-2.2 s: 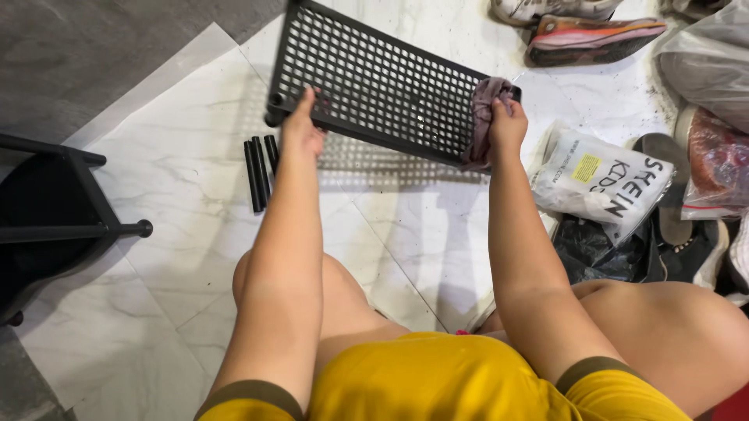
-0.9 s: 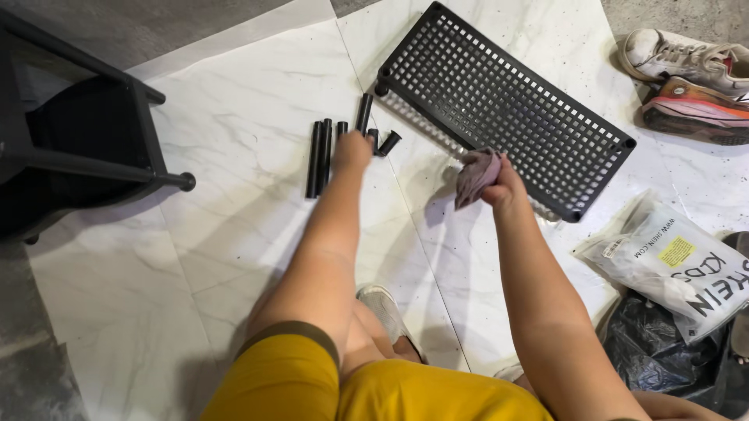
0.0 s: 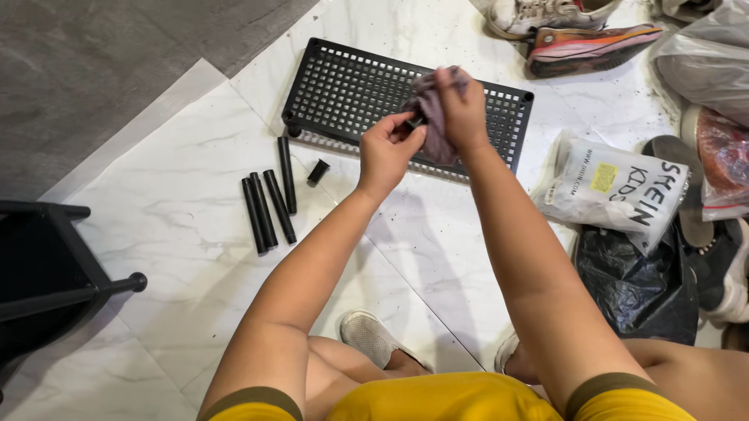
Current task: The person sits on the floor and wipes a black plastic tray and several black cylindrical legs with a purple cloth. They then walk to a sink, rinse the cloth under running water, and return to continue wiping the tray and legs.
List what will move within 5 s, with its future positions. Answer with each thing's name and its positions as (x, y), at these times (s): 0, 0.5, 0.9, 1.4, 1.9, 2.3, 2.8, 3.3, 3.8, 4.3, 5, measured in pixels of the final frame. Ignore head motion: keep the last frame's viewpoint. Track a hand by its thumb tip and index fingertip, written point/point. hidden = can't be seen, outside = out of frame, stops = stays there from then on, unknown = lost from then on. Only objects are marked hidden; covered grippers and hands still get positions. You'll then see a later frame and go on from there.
purple cloth: (434, 113) (447, 120) (456, 119) (460, 132) (434, 117) (422, 161) (417, 176) (442, 182) (433, 182) (464, 188) (458, 135)
short black cylindrical leg: (413, 122) (434, 108) (452, 97) (459, 123) (440, 122) (428, 121) (398, 160) (424, 174) (427, 165) (430, 154) (433, 147)
short black cylindrical leg: (317, 172) (317, 172) (317, 172) (317, 172) (317, 172) (322, 172) (327, 173) (393, 151) (426, 154) (444, 140) (443, 118)
left hand: (422, 129)/(415, 114) (431, 138)/(428, 125) (440, 119)/(442, 119) (452, 138)/(456, 152) (423, 154)/(420, 162) (321, 144)/(315, 140) (316, 188)/(324, 154) (390, 149)/(392, 138) (437, 155)/(439, 153) (430, 131)/(434, 135) (425, 120)/(435, 128)
right hand: (440, 69)/(433, 79) (442, 89)/(434, 86) (467, 85)/(444, 89) (514, 86)/(463, 103) (419, 126)/(427, 106) (447, 98)/(424, 118) (410, 141)/(411, 154) (455, 146)/(440, 159) (453, 132)/(434, 147) (480, 133)/(454, 145) (488, 120)/(479, 131)

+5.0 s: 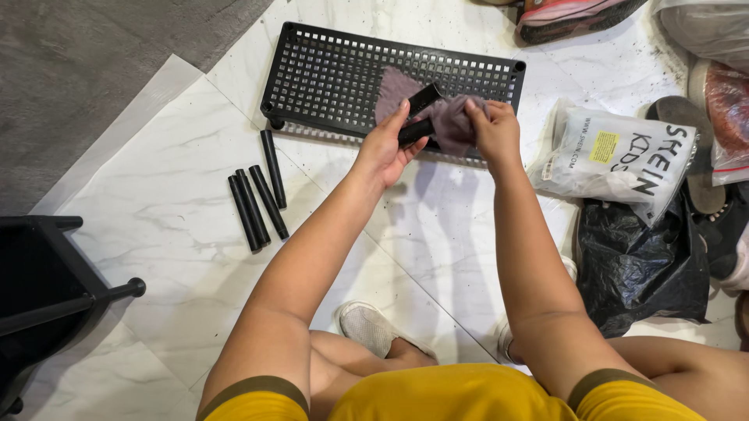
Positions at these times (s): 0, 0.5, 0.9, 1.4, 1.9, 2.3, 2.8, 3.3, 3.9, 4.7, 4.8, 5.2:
purple cloth: (442, 117) (415, 108) (413, 114) (447, 123) (421, 120) (432, 125) (447, 124) (456, 128) (453, 124) (428, 109) (411, 116) (396, 158)
short black cylindrical leg: (414, 132) (429, 156) (424, 160) (415, 152) (431, 158) (429, 161) (416, 153) (426, 170) (428, 168) (417, 154) (405, 144) hidden
short black cylindrical leg: (423, 99) (444, 98) (445, 95) (439, 110) (443, 106) (461, 97) (478, 99) (457, 97) (457, 100) (420, 94) (409, 98) hidden
left hand: (403, 103)/(415, 111) (427, 122)/(436, 126) (423, 118)/(431, 125) (419, 115)/(421, 124) (427, 122)/(429, 134) (418, 118)/(422, 136) (429, 108)/(414, 121) (442, 137)/(440, 127) (446, 134)/(436, 119) (406, 95)/(415, 89) (388, 99)/(381, 95) (260, 173)/(231, 186)
right hand: (472, 98)/(465, 110) (437, 113)/(436, 118) (427, 98)/(447, 92) (486, 79)/(458, 100) (469, 75)/(434, 98) (477, 77)/(446, 96) (517, 71)/(457, 82) (495, 82)/(434, 96) (491, 82)/(441, 95) (414, 107)/(417, 99) (403, 113)/(410, 90) (388, 128)/(401, 130)

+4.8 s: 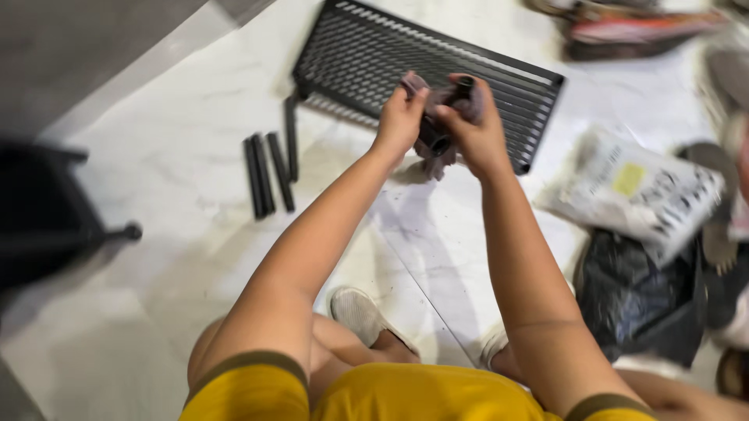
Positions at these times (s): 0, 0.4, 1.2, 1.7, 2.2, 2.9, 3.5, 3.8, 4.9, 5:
purple cloth: (447, 111) (420, 151) (375, 166) (388, 141) (586, 8) hidden hidden hidden hidden hidden
bunch of long black tubes: (270, 167) (265, 163) (293, 151) (345, 93) outside hidden hidden hidden hidden hidden
left hand: (426, 89)/(419, 83) (278, 142)/(247, 150) (307, 157)/(302, 157) (355, 113)/(358, 97) outside unknown
right hand: (442, 106)/(453, 84) (418, 119)/(430, 124) (309, 161)/(315, 145) (365, 112)/(374, 107) outside unknown

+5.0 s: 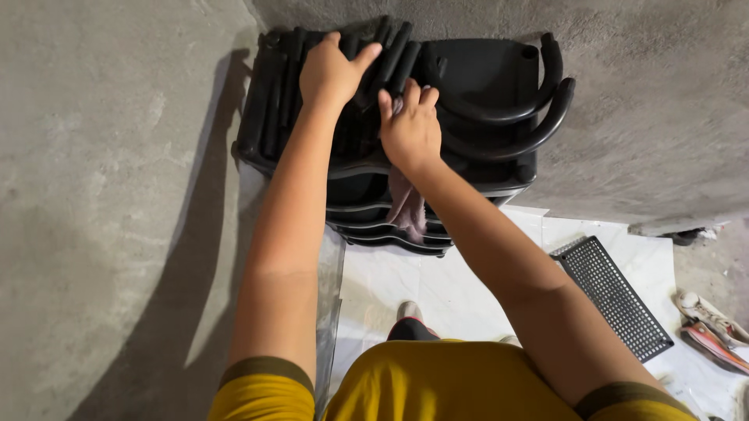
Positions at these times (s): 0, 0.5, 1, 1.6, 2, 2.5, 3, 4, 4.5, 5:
purple cloth: (406, 199) (402, 187) (452, 185) (567, 204) outside outside outside outside outside outside
bunch of long black tubes: (387, 56) (389, 80) (378, 88) (378, 88) hidden hidden hidden hidden hidden hidden
left hand: (374, 48)/(333, 33) (356, 60)/(338, 46) (452, 108)/(457, 83) (564, 162)/(569, 117) outside outside outside outside outside outside
right hand: (379, 95)/(409, 79) (389, 152)/(426, 115) (453, 160)/(459, 153) (625, 158)/(586, 157) outside outside outside outside outside outside

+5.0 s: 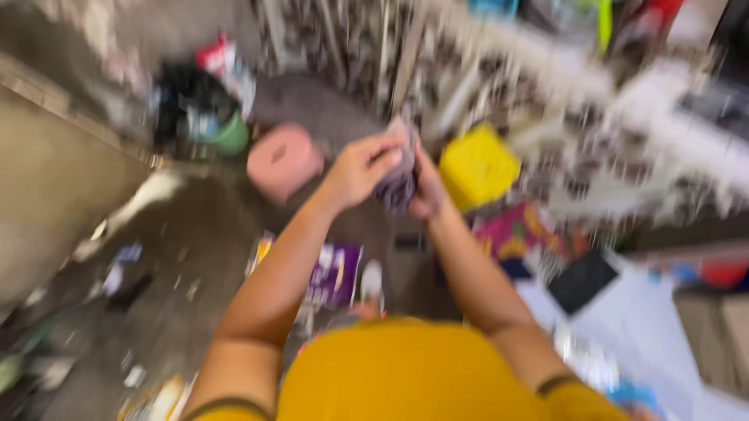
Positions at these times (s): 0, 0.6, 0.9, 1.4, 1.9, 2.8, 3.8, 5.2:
purple cloth: (399, 170) outside outside outside outside outside outside outside
left hand: (395, 156)/(403, 139) outside outside outside outside outside outside outside
right hand: (419, 130)/(389, 132) outside outside outside outside outside outside outside

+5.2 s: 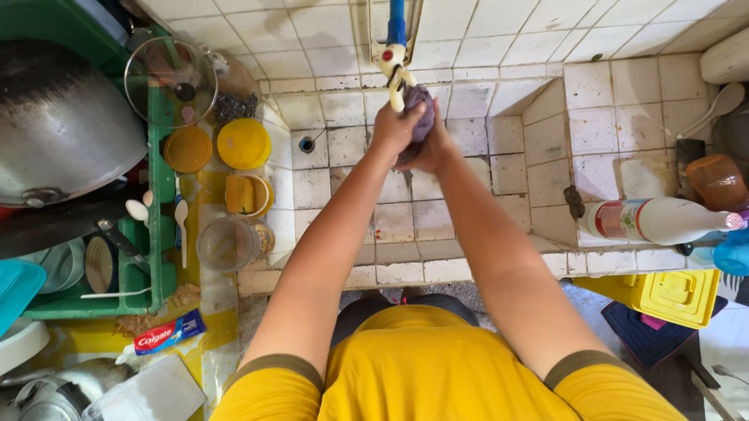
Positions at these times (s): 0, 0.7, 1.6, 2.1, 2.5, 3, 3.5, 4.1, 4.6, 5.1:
purple cloth: (418, 119) (409, 127) (390, 132) (416, 127) (386, 106) (367, 156) (241, 284) (161, 382) (235, 317) (369, 190)
left hand: (420, 102)/(416, 99) (406, 103)/(409, 111) (371, 114)/(394, 113) (406, 92)/(410, 103) (382, 100)/(378, 117) (324, 134)/(349, 140) (184, 287)/(187, 289) (125, 414)/(121, 411) (180, 341)/(178, 325) (394, 206)/(380, 180)
right hand: (436, 104)/(401, 118) (416, 94)/(411, 103) (407, 90)/(399, 98) (428, 108)/(406, 118) (392, 101)/(388, 100) (371, 128)/(349, 135) (226, 244)/(191, 268) (138, 349)/(114, 380) (211, 286)/(188, 298) (389, 183)/(365, 177)

